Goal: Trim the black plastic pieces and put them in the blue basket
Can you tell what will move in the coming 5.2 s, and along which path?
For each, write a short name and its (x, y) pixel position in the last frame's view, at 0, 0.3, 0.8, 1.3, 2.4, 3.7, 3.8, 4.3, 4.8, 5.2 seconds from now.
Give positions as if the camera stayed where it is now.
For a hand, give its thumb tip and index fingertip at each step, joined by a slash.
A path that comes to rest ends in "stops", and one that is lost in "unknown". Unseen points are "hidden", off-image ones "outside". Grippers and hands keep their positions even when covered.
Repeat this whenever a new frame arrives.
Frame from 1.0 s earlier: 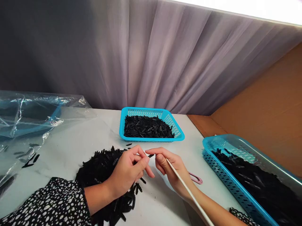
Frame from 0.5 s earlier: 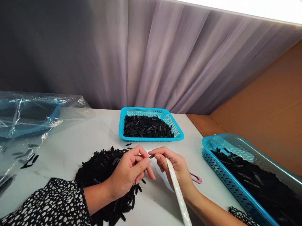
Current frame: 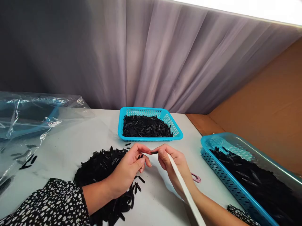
white-handled craft knife: (184, 186) (191, 187) (159, 136) (197, 156) (170, 172) (170, 170) (172, 167) (186, 165) (170, 175) (191, 180)
left hand: (148, 158)/(149, 152) (151, 152)/(148, 153) (147, 152)/(148, 151) (144, 151)/(140, 155) (141, 148)/(145, 148) (144, 162)/(145, 151) (144, 159)/(145, 152) (148, 152)/(141, 153) (146, 152)/(140, 152) (145, 149)/(136, 147)
right hand: (158, 146)/(152, 157) (159, 144)/(155, 157) (148, 119)/(153, 124) (161, 135)/(160, 138) (153, 156)/(153, 153) (153, 151)/(153, 153) (155, 148)/(155, 152) (162, 144)/(163, 153) (150, 154)/(147, 152) (163, 153)/(151, 149)

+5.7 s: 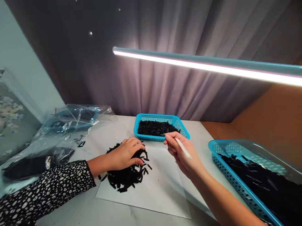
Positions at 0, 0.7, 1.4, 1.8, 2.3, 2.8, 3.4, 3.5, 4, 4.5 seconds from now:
white-handled craft knife: (182, 147) (179, 163) (181, 153) (169, 155) (172, 156) (173, 155) (185, 147) (182, 149) (172, 157) (174, 155)
handful of black plastic pieces: hidden (129, 153) (142, 143) (144, 140) (147, 143) (146, 142) stops
left hand: (144, 163)/(148, 153) (134, 155)/(136, 158) (148, 137)/(146, 139) (156, 138)/(150, 142) (149, 138)/(152, 138) (153, 139)/(154, 138) (152, 139)/(152, 139) (152, 139)/(152, 139) (153, 142)/(153, 140) (154, 145)/(154, 142)
right hand: (165, 135)/(166, 139) (159, 146)/(160, 148) (160, 139)/(162, 142) (153, 140)/(153, 143) (157, 141)/(156, 143) (157, 140)/(157, 140) (164, 137)/(165, 143) (161, 137)/(163, 145) (155, 141)/(157, 147) (156, 140)/(159, 148)

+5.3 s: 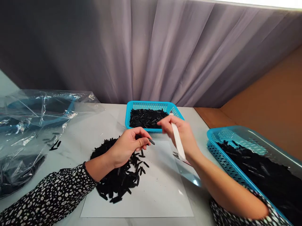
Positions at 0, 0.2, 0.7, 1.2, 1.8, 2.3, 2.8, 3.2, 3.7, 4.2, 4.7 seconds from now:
white-handled craft knife: (177, 138) (163, 120) (206, 178) (189, 190) (185, 197) (181, 211) (200, 180) (193, 187) (209, 191) (201, 188) (201, 187)
handful of black plastic pieces: (139, 138) (139, 138) (139, 143) (136, 148) (137, 151) (138, 148) (139, 145) (137, 142) (137, 146) (138, 149) (138, 149)
small black plastic piece: (151, 142) (150, 143) (149, 152) (146, 160) (145, 164) (151, 162) (152, 154) (152, 151) (154, 142) stops
left hand: (155, 138)/(149, 140) (154, 138)/(148, 141) (151, 148)/(148, 150) (146, 155)/(144, 159) (148, 161)/(144, 163) (157, 154)/(150, 162) (155, 149)/(151, 152) (151, 146)/(149, 149) (154, 145)/(146, 149) (154, 146)/(147, 153) (154, 147)/(148, 153)
right hand: (159, 119)/(161, 128) (153, 112)/(157, 114) (163, 156)/(162, 153) (159, 168)/(158, 172) (159, 173)/(153, 178) (159, 174)/(154, 186) (172, 152)/(171, 154) (164, 162)/(165, 167) (164, 155)/(168, 160) (161, 156)/(164, 159) (161, 155)/(165, 161)

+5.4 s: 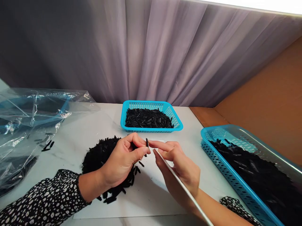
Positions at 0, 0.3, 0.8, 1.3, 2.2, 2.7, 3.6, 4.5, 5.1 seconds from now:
white-handled craft knife: (182, 185) (200, 173) (173, 179) (162, 139) (151, 181) (160, 185) (170, 185) (190, 171) (173, 191)
handful of black plastic pieces: (134, 146) (134, 146) (135, 146) hidden hidden hidden (138, 159) hidden hidden
left hand: (152, 149)/(139, 151) (151, 148)/(139, 150) (151, 149)/(140, 149) (148, 143)/(142, 149) (150, 156)/(143, 153) (151, 156)/(144, 151) (148, 147)/(154, 149) (151, 152)/(148, 150) (155, 155)/(148, 154)
right hand: (157, 152)/(154, 159) (161, 139)/(162, 141) (154, 143)/(148, 141) (158, 119)/(154, 123) (145, 156)/(143, 150) (149, 158)/(149, 150) (159, 151)/(154, 146) (163, 152)/(160, 150) (155, 156)/(151, 155)

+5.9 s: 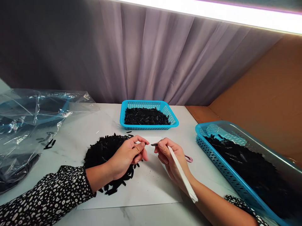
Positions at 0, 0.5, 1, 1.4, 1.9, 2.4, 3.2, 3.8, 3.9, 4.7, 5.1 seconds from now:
white-handled craft knife: (182, 172) (182, 172) (185, 177) (176, 181) (184, 173) (203, 161) (178, 177) (184, 173) (185, 173) (203, 162) (172, 183)
left hand: (149, 141)/(148, 145) (148, 146)/(150, 143) (149, 146)/(149, 142) (149, 148)/(150, 143) (147, 150)/(150, 141) (151, 144)/(144, 148) (141, 159)/(147, 147) (151, 147)/(151, 146) (150, 144)/(150, 145) (148, 147)/(149, 141) (145, 149)/(148, 136)
right hand: (158, 142)/(160, 151) (159, 142)/(159, 151) (154, 146)/(150, 143) (152, 148)/(149, 146) (157, 141)/(157, 147) (163, 140)/(159, 149) (155, 144)/(152, 143) (159, 140)/(160, 148) (158, 141)/(159, 148) (162, 140)/(160, 147) (148, 151)/(146, 150)

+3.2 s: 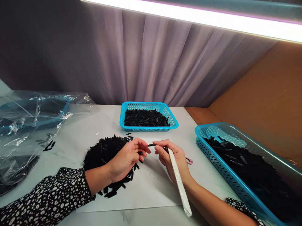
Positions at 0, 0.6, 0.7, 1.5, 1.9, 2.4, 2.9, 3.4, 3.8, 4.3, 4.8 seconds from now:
white-handled craft knife: (178, 179) (184, 176) (185, 176) (203, 164) (172, 186) (177, 185) (183, 179) (208, 168) (188, 179) (180, 185) (179, 185)
left hand: (141, 161)/(146, 149) (150, 149)/(151, 148) (149, 146)/(150, 147) (147, 149)/(149, 143) (145, 151)/(148, 138) (147, 146)/(145, 140) (151, 149)/(145, 146) (150, 152)/(144, 148) (149, 152)/(144, 149) (130, 155)/(130, 148) (126, 152)/(123, 156)
right hand: (154, 146)/(152, 145) (158, 142)/(160, 150) (158, 142)/(159, 150) (162, 142)/(160, 149) (148, 153)/(146, 152) (156, 147)/(153, 146) (159, 143)/(156, 147) (165, 140)/(164, 149) (155, 148)/(151, 150) stops

